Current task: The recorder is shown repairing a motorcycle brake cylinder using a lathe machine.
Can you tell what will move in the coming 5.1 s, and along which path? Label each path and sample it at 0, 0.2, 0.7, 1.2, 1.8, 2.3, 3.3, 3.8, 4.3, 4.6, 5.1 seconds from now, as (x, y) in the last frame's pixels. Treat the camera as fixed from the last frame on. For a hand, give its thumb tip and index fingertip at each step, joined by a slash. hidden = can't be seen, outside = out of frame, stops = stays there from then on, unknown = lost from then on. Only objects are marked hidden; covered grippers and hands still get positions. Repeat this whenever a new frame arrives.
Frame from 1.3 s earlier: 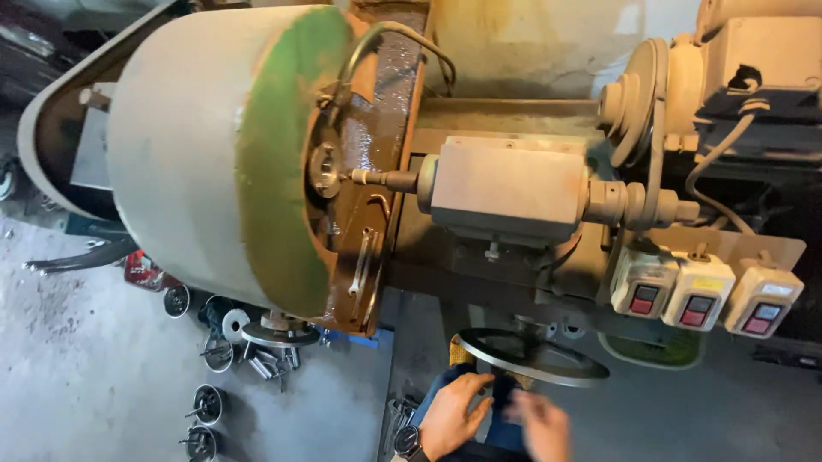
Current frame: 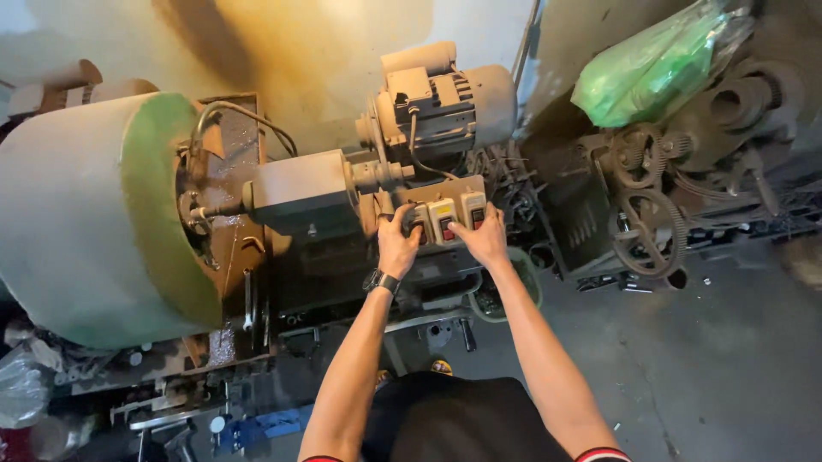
large metal handwheel with crank handle: (421, 321) (421, 321) (421, 321) (421, 321) (443, 310) (440, 327) (432, 315) (426, 309) (434, 308) (439, 309) (431, 309)
left hand: (419, 227)/(411, 204) (418, 228)/(410, 204) (410, 227)/(402, 203) (405, 232)/(398, 207) (376, 207)/(367, 170) (378, 216)/(369, 181) (364, 215)/(348, 182) (370, 213)/(351, 178) (379, 215)/(362, 176) (377, 214)/(360, 176) (384, 219)/(358, 177)
right hand: (451, 226)/(481, 203) (447, 223)/(483, 202) (468, 210)/(479, 203) (514, 256)/(510, 260) (492, 324)/(498, 323) (485, 338)/(491, 345) (380, 344)/(385, 353) (453, 325)/(458, 332) (458, 327)/(464, 339) (390, 338)/(396, 349) (450, 327)/(455, 335)

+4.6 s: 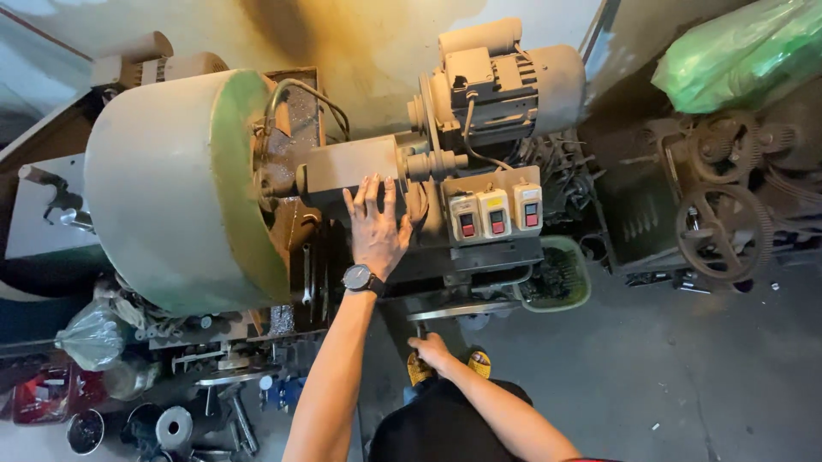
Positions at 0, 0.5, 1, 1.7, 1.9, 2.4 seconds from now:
left hand: (405, 219)/(388, 178) (413, 225)/(387, 180) (417, 227)/(388, 180) (414, 225)/(385, 183) (416, 228)/(384, 184) (418, 231)/(387, 185)
right hand: (410, 339)/(416, 350) (475, 332)/(479, 341) (495, 331)/(501, 340) (430, 343)/(434, 351) (485, 335)/(491, 344) (492, 334)/(499, 343)

